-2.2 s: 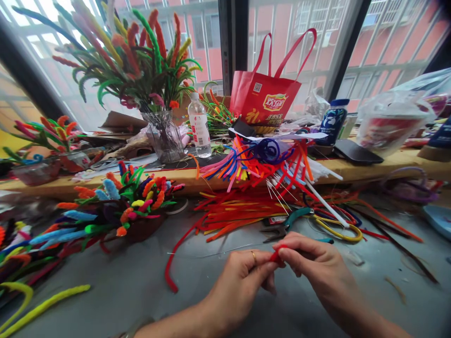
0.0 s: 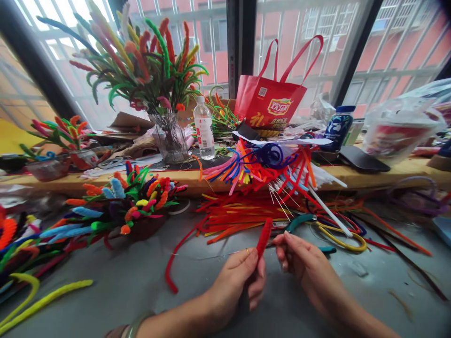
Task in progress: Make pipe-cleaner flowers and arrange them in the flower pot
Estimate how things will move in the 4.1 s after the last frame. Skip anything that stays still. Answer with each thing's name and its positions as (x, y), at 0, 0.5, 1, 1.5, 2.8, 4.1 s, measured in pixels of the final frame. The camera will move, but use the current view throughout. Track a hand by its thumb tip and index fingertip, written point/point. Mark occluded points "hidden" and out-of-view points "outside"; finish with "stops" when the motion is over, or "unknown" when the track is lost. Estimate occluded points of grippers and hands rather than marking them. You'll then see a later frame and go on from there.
short folded red pipe cleaner: (264, 239) (271, 248) (274, 248) (267, 254) (256, 257) (248, 249)
left hand: (261, 251)/(262, 274) (267, 258)/(269, 288) (268, 259)/(268, 294) (260, 246)/(265, 256) (262, 251)/(258, 250) (254, 241)/(253, 247)
right hand: (282, 232)/(273, 243) (268, 252)/(262, 251) (265, 255)/(256, 261) (259, 261)/(266, 286) (250, 276)/(253, 295) (266, 255)/(268, 280)

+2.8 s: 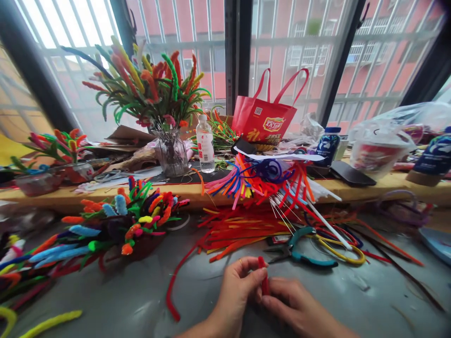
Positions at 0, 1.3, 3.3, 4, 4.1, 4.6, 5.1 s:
short folded red pipe cleaner: (264, 275) (256, 266) (265, 208) (273, 249) (274, 249) (278, 259) (276, 257)
long red pipe cleaner: hidden hidden (233, 298) (275, 326) (275, 327) (278, 323) (278, 315)
left hand: (270, 268)/(264, 268) (261, 258)/(259, 264) (264, 199)/(273, 202) (279, 246)/(281, 257) (280, 245)/(281, 257) (283, 255)/(286, 266) (281, 255)/(285, 261)
right hand: (259, 296)/(263, 317) (273, 272)/(276, 299) outside (288, 253)/(282, 248) (287, 254)/(280, 246) (289, 250)/(284, 247) (289, 246)/(286, 241)

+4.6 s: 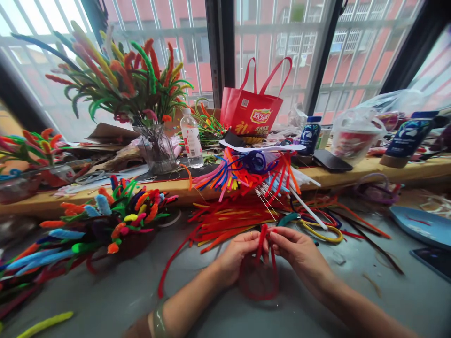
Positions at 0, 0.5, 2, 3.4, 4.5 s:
short folded red pipe cleaner: (261, 242) (259, 240) (242, 232) (255, 230) (248, 230)
long red pipe cleaner: (259, 298) (261, 291) (259, 269) (259, 284) (258, 284)
left hand: (265, 238)/(268, 248) (264, 239)/(268, 244) (243, 226)/(237, 222) (261, 239)/(256, 236) (257, 236)/(252, 233)
right hand: (270, 234)/(267, 231) (271, 230)/(269, 226) (276, 223)/(276, 227) (263, 232)/(263, 230) (262, 232)/(259, 227)

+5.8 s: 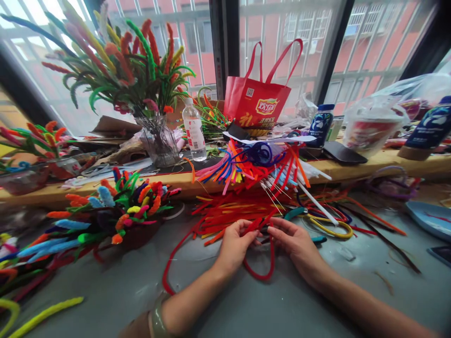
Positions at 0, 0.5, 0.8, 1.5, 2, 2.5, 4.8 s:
short folded red pipe cleaner: (253, 226) (254, 230) (253, 225) (243, 233) (235, 240) (235, 240) hidden
long red pipe cleaner: (262, 278) (267, 274) (269, 270) (266, 291) (270, 321) (277, 329) (279, 281)
left hand: (262, 231)/(257, 227) (264, 230)/(258, 230) (261, 226)/(260, 231) (238, 221)/(237, 207) (265, 245)/(267, 255) (270, 253)/(270, 261) (237, 218)/(235, 221)
right hand: (267, 226)/(266, 219) (271, 219)/(269, 211) (276, 215)/(275, 216) (272, 224)/(269, 227) (266, 238)/(263, 232) (265, 242)/(262, 237) (277, 252)/(264, 249)

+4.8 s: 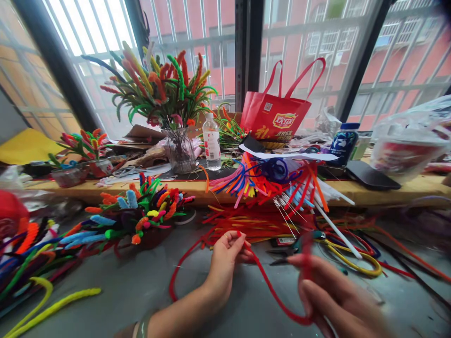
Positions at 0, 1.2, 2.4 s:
long red pipe cleaner: (289, 314) outside outside
left hand: (247, 235)/(245, 238) (261, 250)/(265, 248) (262, 254)/(265, 256)
right hand: (289, 281)/(274, 274) (266, 276)/(266, 288) (266, 284)/(267, 301)

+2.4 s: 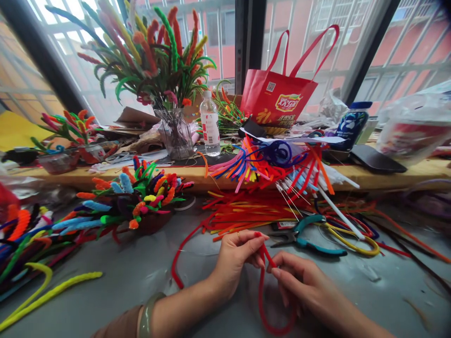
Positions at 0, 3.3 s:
long red pipe cleaner: (278, 330) (272, 218)
left hand: (266, 237)/(269, 238) (277, 225)/(279, 239)
right hand: (270, 265)/(269, 280) (358, 287)/outside

